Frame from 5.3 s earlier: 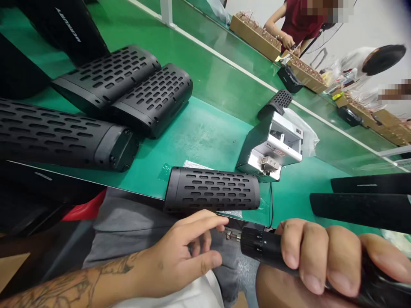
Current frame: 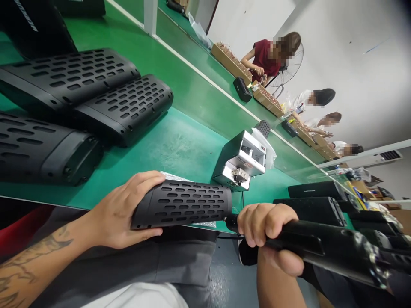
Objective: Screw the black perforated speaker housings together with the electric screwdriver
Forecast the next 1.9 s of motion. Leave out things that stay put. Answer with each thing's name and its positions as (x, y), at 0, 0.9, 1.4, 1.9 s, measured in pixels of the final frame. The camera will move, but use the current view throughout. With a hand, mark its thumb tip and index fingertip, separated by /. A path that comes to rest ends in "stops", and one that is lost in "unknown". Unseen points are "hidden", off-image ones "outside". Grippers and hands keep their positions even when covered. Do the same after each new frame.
black electric screwdriver: (305, 240) (308, 185) (289, 275) (266, 256)
black perforated speaker housing: (183, 204) (185, 201) (190, 201) (192, 202)
left hand: (159, 218)/(163, 179) (161, 219)/(163, 178) (164, 224)/(165, 180) (166, 227)/(166, 179)
right hand: (322, 277)/(271, 240) (311, 185)/(288, 177) unknown

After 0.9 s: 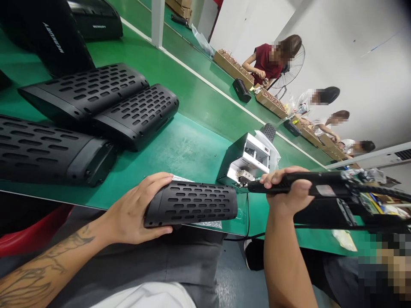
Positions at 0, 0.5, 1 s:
black electric screwdriver: (311, 184) (291, 264) (269, 247)
left hand: (170, 219)/(171, 179) (173, 224)/(173, 181) (175, 227)/(174, 180)
right hand: (314, 184)/(292, 177) outside/(272, 258) (248, 287)/(239, 251)

